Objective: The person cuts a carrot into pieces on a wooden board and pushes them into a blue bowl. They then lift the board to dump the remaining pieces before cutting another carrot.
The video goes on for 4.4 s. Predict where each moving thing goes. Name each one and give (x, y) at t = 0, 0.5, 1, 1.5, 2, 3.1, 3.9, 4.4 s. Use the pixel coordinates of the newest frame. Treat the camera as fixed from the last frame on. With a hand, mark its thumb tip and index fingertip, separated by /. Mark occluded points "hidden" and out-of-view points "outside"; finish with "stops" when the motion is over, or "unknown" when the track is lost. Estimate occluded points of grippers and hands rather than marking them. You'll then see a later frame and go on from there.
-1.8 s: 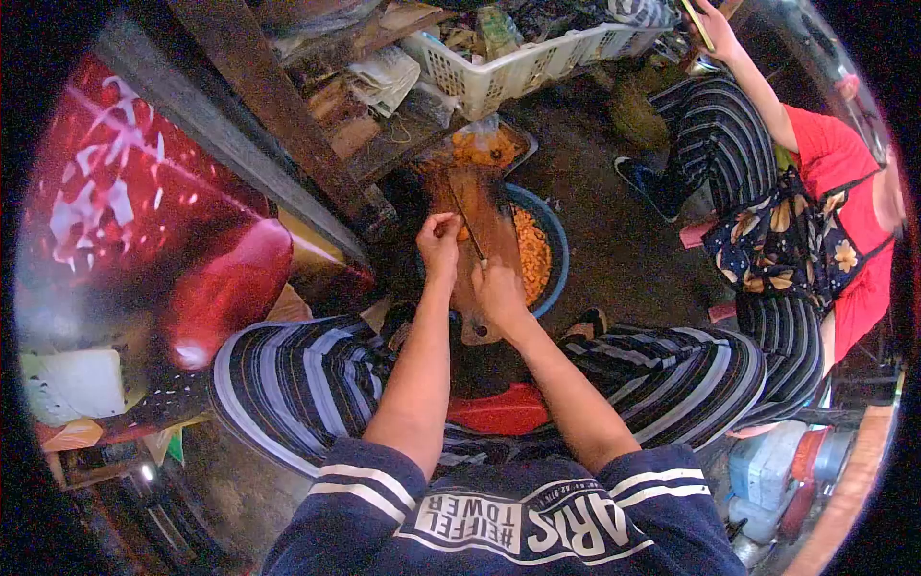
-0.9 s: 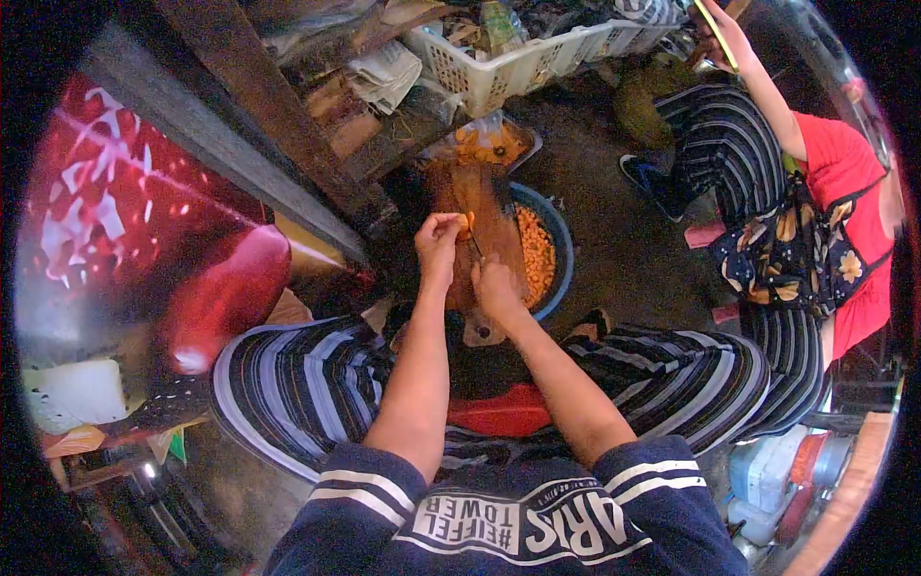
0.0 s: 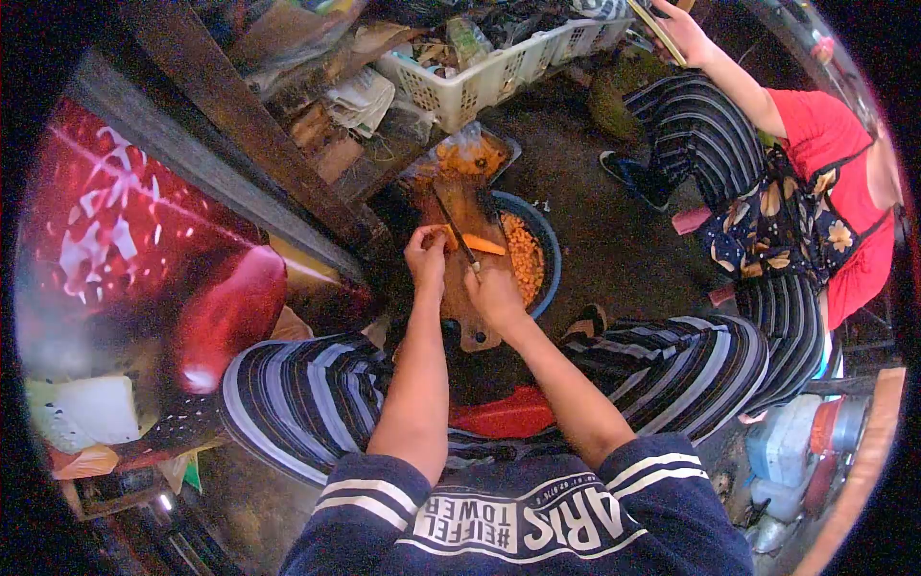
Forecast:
kitchen knife: (459, 236) (458, 240) (457, 243) (455, 245) (460, 237) (463, 245) (457, 251) (513, 229)
carrot piece: (449, 240) (449, 241) (448, 236) (449, 237) (451, 240) (453, 237) (442, 223) (455, 268)
left hand: (444, 231)/(441, 228) (444, 233)/(442, 229) (444, 229)/(443, 227) (444, 233)/(441, 228) (448, 228)/(442, 230) (447, 228)/(441, 230) (452, 226)/(445, 216) (461, 256)/(443, 243)
right hand: (470, 270)/(481, 277) (463, 270)/(477, 275) (461, 273)/(474, 276) (464, 277)/(477, 276) (468, 270)/(477, 275) (461, 273)/(472, 272) (463, 277)/(474, 270) (514, 246)/(519, 253)

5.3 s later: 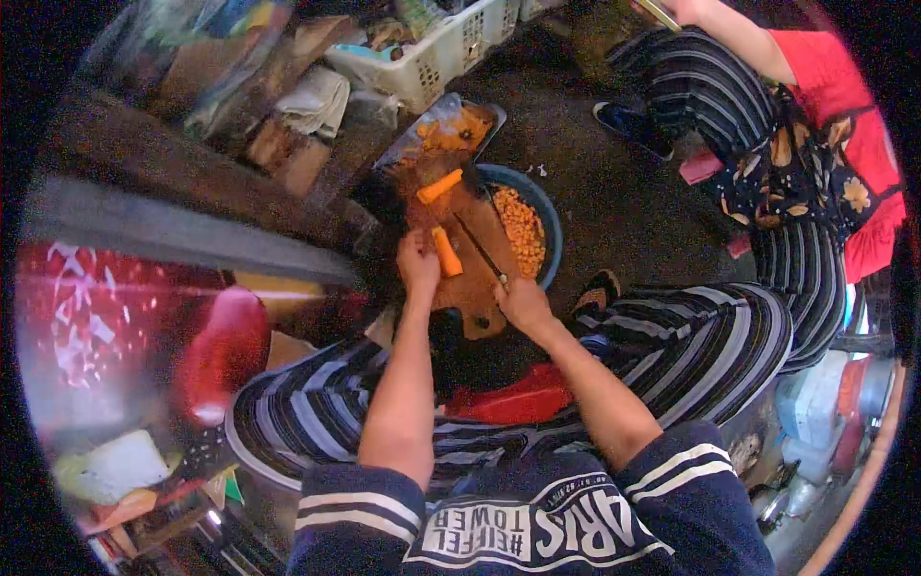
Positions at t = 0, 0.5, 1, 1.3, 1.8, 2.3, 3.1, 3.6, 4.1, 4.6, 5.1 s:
kitchen knife: (481, 249) (472, 265) (463, 259) (461, 259) (456, 257) (452, 254) (449, 257) (447, 257) (501, 233) (490, 235) (490, 232)
carrot piece: (446, 252) (449, 248) (446, 245) (445, 245) (442, 245) (445, 246) (449, 245) (447, 245) (468, 248) stops
left hand: (431, 247)/(419, 232) (459, 272)/(452, 247) (451, 267)/(445, 247) (450, 271)/(444, 249) (449, 274)/(443, 249) (449, 272)/(444, 250) (447, 276)/(443, 252) (453, 272)/(445, 254) (468, 271)/(456, 240) (461, 268)/(455, 245) (455, 263)/(451, 253)
right hand: (497, 287)/(510, 287) (486, 294)/(500, 295) (481, 295)/(496, 290) (477, 291)/(492, 296) (469, 291)/(481, 296) (472, 290)/(482, 295) (463, 292)/(475, 295) (466, 293)/(478, 292) (516, 262)/(529, 257) (507, 270)/(521, 268) (504, 266)/(517, 265)

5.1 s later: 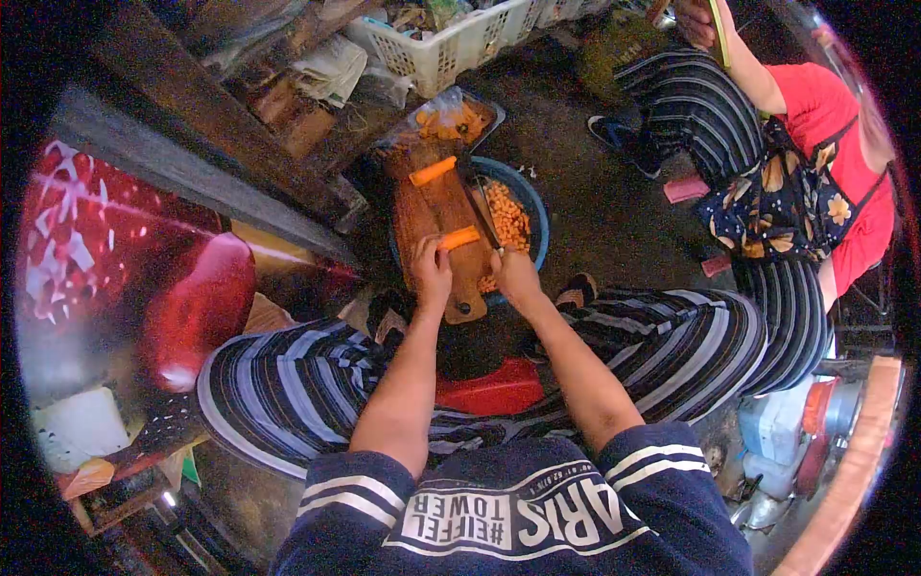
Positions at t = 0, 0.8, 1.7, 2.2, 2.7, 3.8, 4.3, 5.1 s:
kitchen knife: (482, 220) (470, 223) (455, 233) (451, 235) (452, 229) (443, 241) (439, 230) (441, 243)
carrot piece: (458, 239) (457, 239) (448, 243) (445, 243) (442, 243) (437, 250) hidden hidden
right hand: (492, 255)/(504, 256) (483, 256)/(490, 263) (470, 264)/(483, 274) (465, 267)/(479, 276) (462, 262)/(473, 270) (460, 276)/(471, 287) (456, 270)/(467, 277) (459, 279)/(470, 282)

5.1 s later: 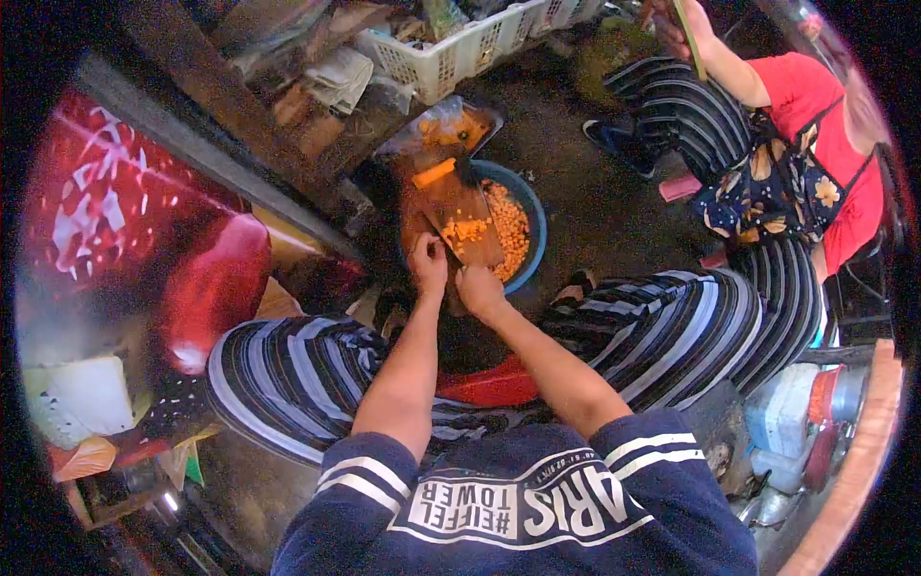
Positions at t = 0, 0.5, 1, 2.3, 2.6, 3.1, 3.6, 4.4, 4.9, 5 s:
kitchen knife: (443, 239) (448, 260) (494, 215) (489, 211) (468, 224) (464, 222) (461, 223) (454, 226) stops
carrot slices: (433, 174) (434, 171) (434, 187) (442, 212) stops
left hand: (437, 243)/(434, 241) (412, 192)/(407, 181) (434, 199)/(424, 184) (439, 218)/(437, 198) (454, 239)/(445, 208) (455, 237)/(452, 212) (449, 241)/(450, 217) stops
right hand: (461, 272)/(471, 276) (468, 282)/(480, 281) (506, 243)/(518, 248) (498, 237)/(508, 235) (482, 254)/(494, 245) (482, 254)/(494, 245) (475, 254)/(488, 248) stops

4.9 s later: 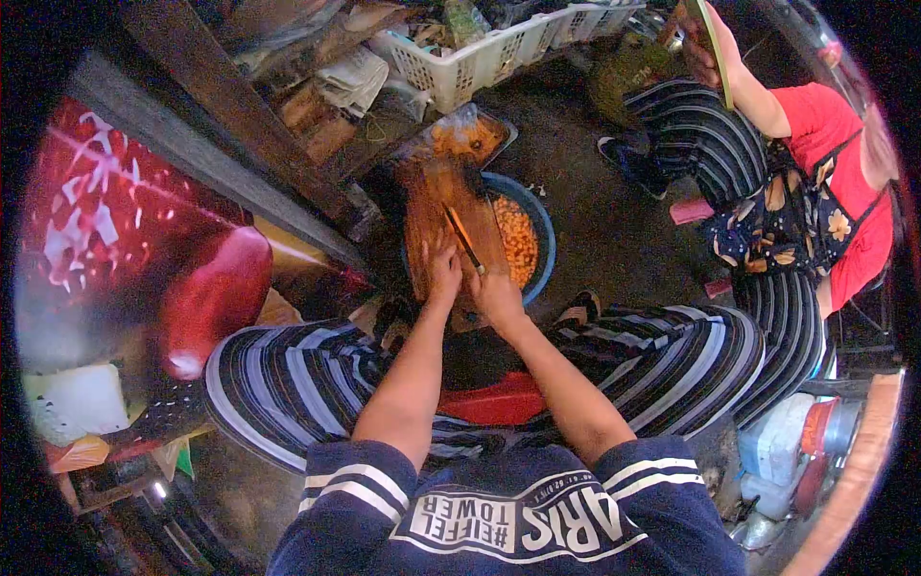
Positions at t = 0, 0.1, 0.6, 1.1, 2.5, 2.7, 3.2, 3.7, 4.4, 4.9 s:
kitchen knife: (463, 242) (462, 241) (456, 239) (470, 219) (488, 224) (475, 234) (470, 230) (466, 224) (457, 232) (458, 232)
carrot slices: (458, 228) (458, 227) (457, 227) (456, 229) (458, 240) (457, 240) (456, 241) (453, 242) stops
left hand: (455, 255)/(455, 235) (457, 254)/(457, 236) (454, 253)/(456, 234) (468, 243)/(442, 222) (443, 252)/(442, 245) stops
right hand: (476, 273)/(492, 273) (476, 273)/(491, 273) (468, 273)/(483, 274) (480, 258)/(493, 261) (495, 252)/(507, 256) (487, 261)/(501, 264) (483, 260)/(498, 263) (478, 260)/(491, 265) (471, 256)/(485, 261) (471, 268)/(484, 277)

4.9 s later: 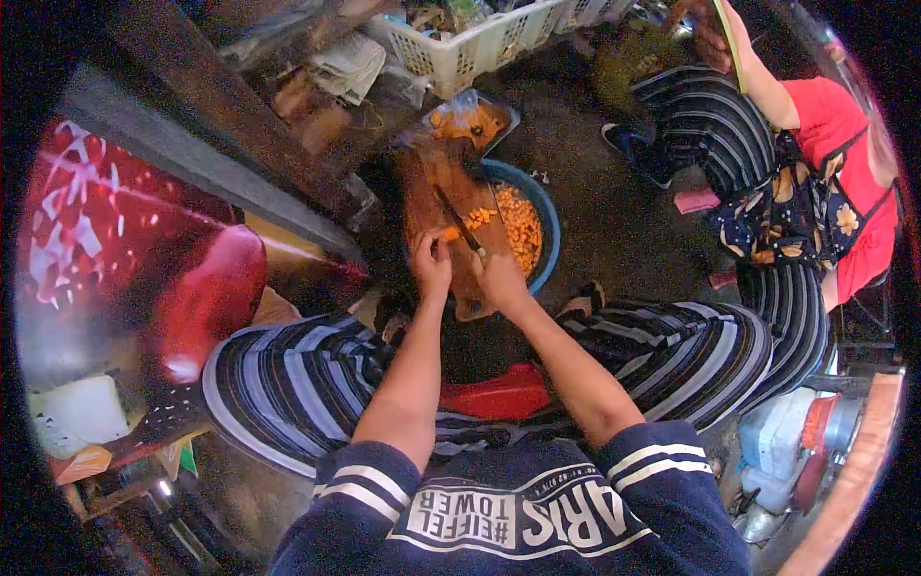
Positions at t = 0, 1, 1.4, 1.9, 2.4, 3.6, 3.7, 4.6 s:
kitchen knife: (460, 222) (449, 233) (450, 235) (453, 234) (469, 240) (532, 215) (536, 219) (506, 224)
left hand: (442, 242)/(441, 236) (437, 243)/(436, 233) (439, 243)/(436, 235) (434, 245)/(435, 237) (430, 248)/(432, 232) (531, 221)/(532, 202) (535, 227)/(538, 216) (445, 202)/(440, 203)
right hand: (474, 259)/(488, 269) (465, 270)/(481, 274) (468, 270)/(483, 280) (467, 267)/(481, 277) (482, 274)/(494, 278) (543, 250)/(559, 237) (544, 250)/(559, 236) (520, 259)/(529, 258)

